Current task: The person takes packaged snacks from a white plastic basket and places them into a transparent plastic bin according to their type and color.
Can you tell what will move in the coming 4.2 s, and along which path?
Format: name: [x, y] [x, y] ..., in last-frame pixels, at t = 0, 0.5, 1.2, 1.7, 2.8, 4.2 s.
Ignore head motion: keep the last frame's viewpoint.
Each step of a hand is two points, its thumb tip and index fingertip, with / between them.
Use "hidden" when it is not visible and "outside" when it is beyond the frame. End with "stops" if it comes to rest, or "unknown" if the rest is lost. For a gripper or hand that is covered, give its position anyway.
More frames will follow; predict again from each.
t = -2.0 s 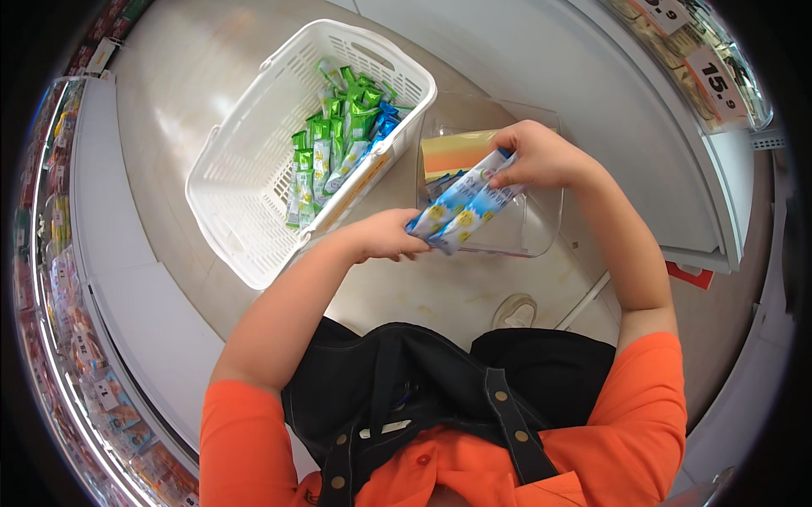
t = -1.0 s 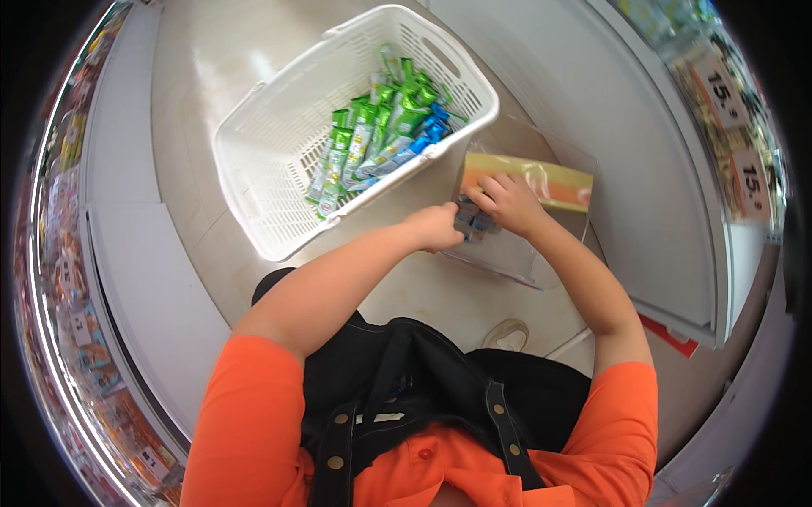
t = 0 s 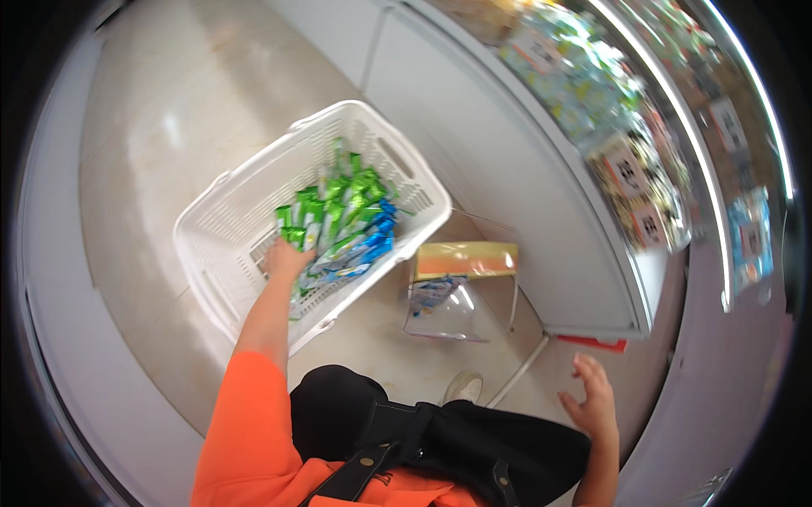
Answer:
bunch of green and white snack packets: [302, 247] [284, 241] [230, 211] [374, 297] [400, 311] [417, 307]
green and white snack packet: hidden hidden hidden [397, 300] [543, 293] [466, 282]
green and white snack packet: hidden hidden hidden hidden [411, 300] [429, 293]
left hand: [316, 254]/[282, 247] [283, 237]/[257, 230] [220, 186]/[206, 190] [349, 261]/[358, 254] [406, 287]/[400, 221] [422, 264]/[417, 258]
right hand: [564, 395]/[576, 361] [564, 398]/[583, 363] [580, 370]/[605, 333] [445, 341]/[418, 287] [544, 259]/[528, 254] [465, 276]/[473, 264]

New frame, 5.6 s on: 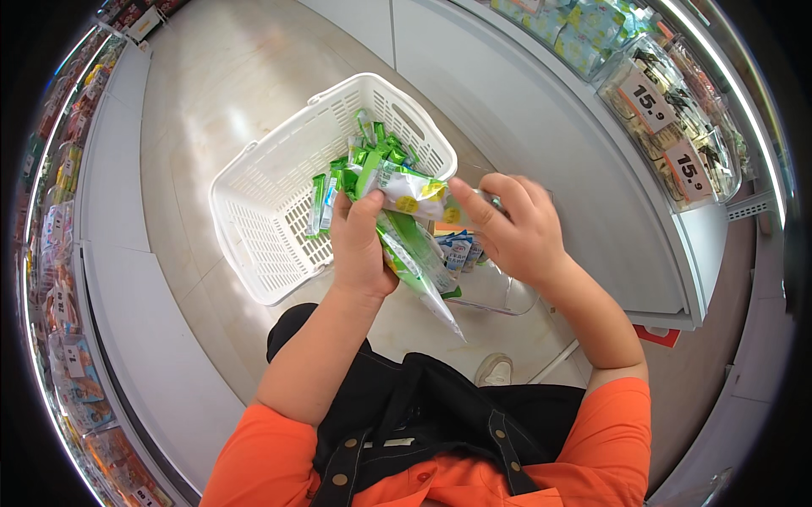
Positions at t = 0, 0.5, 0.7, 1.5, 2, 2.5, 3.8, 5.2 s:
bunch of green and white snack packets: [397, 238] [387, 237] [393, 244] [390, 246] [387, 231] [397, 239] [397, 238] [368, 237]
green and white snack packet: [425, 195] [432, 204] [435, 210] [440, 239] [486, 197] [505, 252] hidden [503, 252]
green and white snack packet: hidden hidden hidden hidden [398, 236] [409, 246] [412, 208] [542, 257]
green and white snack packet: hidden hidden hidden hidden [393, 265] [397, 275] [422, 282] [366, 267]
left hand: [374, 191]/[379, 168] [370, 198]/[362, 163] [384, 193]/[369, 165] [407, 216]/[379, 185] [361, 170]/[366, 171] [379, 173]/[386, 183] [396, 184]/[388, 162] [306, 163]/[309, 187]
right hand: [471, 220]/[459, 184] [489, 234]/[485, 221] [486, 237]/[483, 217] [469, 265]/[459, 260] [546, 219]/[538, 210] [516, 249]/[516, 245] [441, 255]/[456, 213] [553, 244]/[549, 234]

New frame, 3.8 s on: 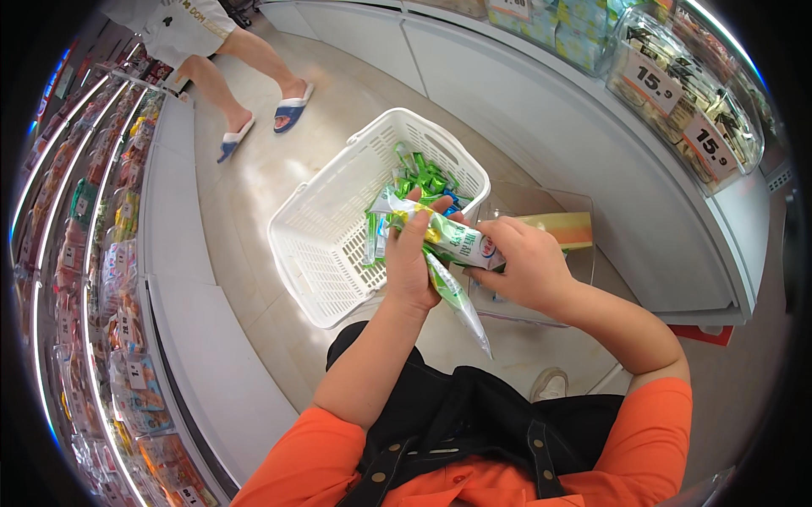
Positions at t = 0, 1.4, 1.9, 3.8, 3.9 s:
bunch of green and white snack packets: [431, 260] [403, 262] [415, 278] [440, 287] [441, 284]
green and white snack packet: [441, 232] [584, 265] [568, 265] hidden hidden
green and white snack packet: hidden [417, 240] [431, 256] [562, 273] [561, 275]
green and white snack packet: [457, 299] [400, 288] [415, 303] [440, 287] [442, 284]
left hand: [422, 212]/[418, 192] [340, 203]/[346, 222] [369, 215]/[370, 227] [399, 225]/[407, 202] [397, 225]/[407, 201]
right hand: [472, 273]/[481, 232] [593, 251]/[590, 242] [578, 246]/[577, 242] [552, 253]/[563, 256] [540, 251]/[547, 258]

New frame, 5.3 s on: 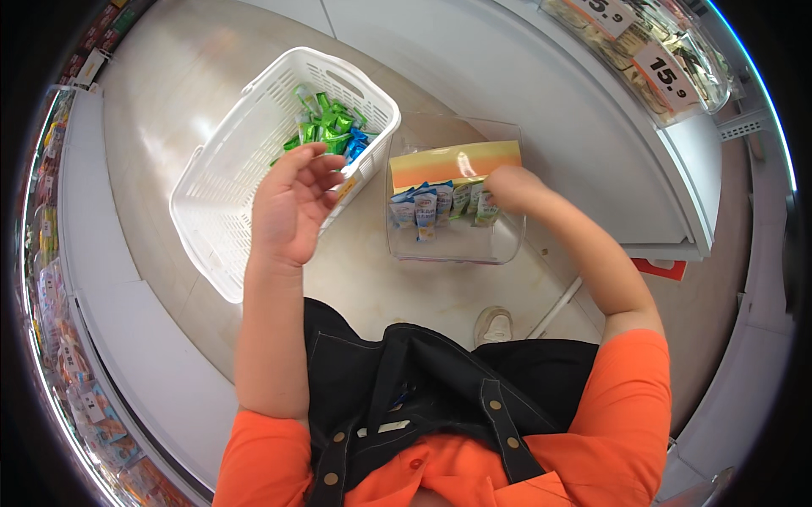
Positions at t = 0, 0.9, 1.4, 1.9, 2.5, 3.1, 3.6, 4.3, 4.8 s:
green and white snack packet: [487, 207] [470, 209] [470, 209] [470, 209] [470, 209] hidden hidden hidden hidden
blue and white snack packet: hidden hidden hidden [406, 256] [407, 215] hidden hidden hidden hidden
large bunch of green and white snack packets: [327, 127] [327, 127] [327, 127] [334, 144] [268, 156] [266, 126] [275, 152] [273, 166] [287, 152]
green and white snack packet: hidden hidden hidden hidden hidden hidden [402, 144] [407, 150] [466, 154]
green and white snack packet: hidden hidden hidden hidden hidden [308, 138] [326, 163] [323, 160] [316, 139]
left hand: [303, 150]/[323, 148] [252, 209]/[252, 204] [345, 165]/[324, 123] [352, 172]/[330, 141] [280, 147]/[264, 138] [287, 121]/[314, 112] [306, 140]/[328, 122] [305, 150]/[333, 123] [314, 138]/[319, 115]
right hand: [500, 199]/[500, 195] [495, 204]/[501, 193] [455, 268]/[459, 267] [435, 276]/[438, 277] [401, 223]/[411, 210] [336, 182]/[344, 131] [410, 137]/[411, 121] [423, 109]/[437, 89] [516, 130]/[517, 114]

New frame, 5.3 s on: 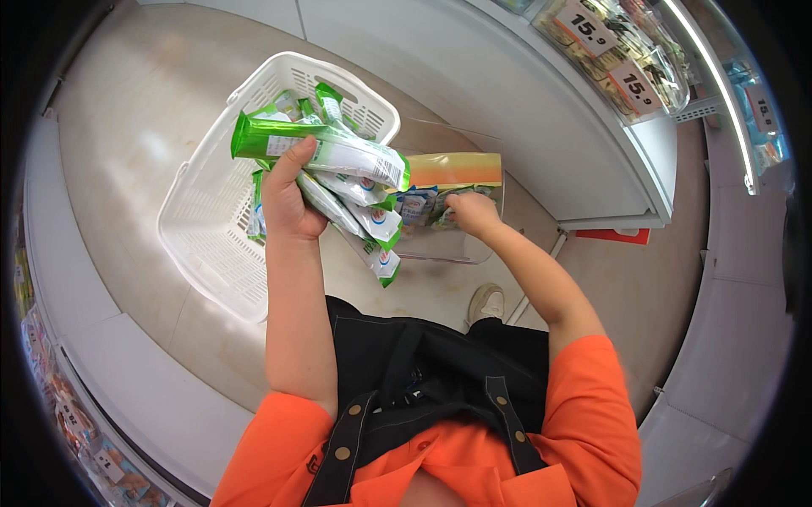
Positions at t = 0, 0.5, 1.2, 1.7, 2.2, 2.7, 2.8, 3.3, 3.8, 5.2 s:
large bunch of green and white snack packets: [337, 177] [331, 183] [361, 202] [365, 207] [360, 192] [398, 209] [395, 209] [385, 203] [390, 210] [369, 204]
green and white snack packet: [321, 151] [318, 156] [357, 180] [366, 190] [367, 181] [409, 190] [408, 190] [411, 192] [415, 188] hidden
left hand: [304, 140]/[307, 122] [305, 147]/[306, 128] [351, 168]/[355, 144] [285, 164]/[329, 136] [272, 164]/[308, 129] [315, 158]/[356, 134] [315, 157]/[356, 135] [314, 157]/[354, 134] [314, 146]/[347, 133] [337, 170]/[347, 129]
right hand: [455, 214]/[452, 207] [444, 246]/[439, 242] [457, 224]/[446, 195] [457, 240]/[431, 232] [532, 203]/[528, 188] [497, 214]/[498, 216] [500, 214]/[502, 216] [494, 223]/[498, 228] [515, 217]/[502, 221] [461, 212]/[464, 156]

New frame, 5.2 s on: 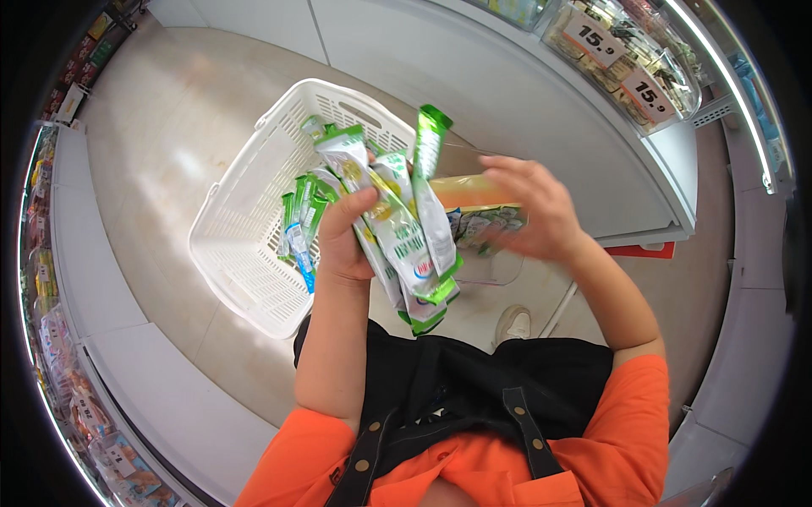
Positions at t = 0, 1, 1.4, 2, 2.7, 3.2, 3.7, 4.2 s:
large bunch of green and white snack packets: [393, 226] [374, 247] [392, 244] [391, 236] [351, 216] [366, 214] [384, 219] [402, 215]
pair of green and white snack packets: [433, 196] [468, 219] [483, 235] [486, 188] [495, 226] [488, 236] [478, 237] hidden
green and white snack packet: [387, 222] [375, 240] [402, 235] [400, 219] [350, 195] [368, 190] [388, 198] [410, 186]
left hand: [361, 193]/[371, 153] [356, 226]/[362, 160] [403, 227]/[412, 183] [386, 194]/[391, 174] [337, 176]/[328, 159] [353, 170]/[348, 156] [366, 165]/[378, 157] [371, 165]/[388, 156]
right hand: [485, 233]/[485, 177] [492, 233]/[464, 210] [506, 264]/[479, 223] [509, 196]/[503, 163] [513, 211]/[515, 202] [496, 235]/[499, 230] [484, 222]/[487, 215] [449, 236]/[444, 221]

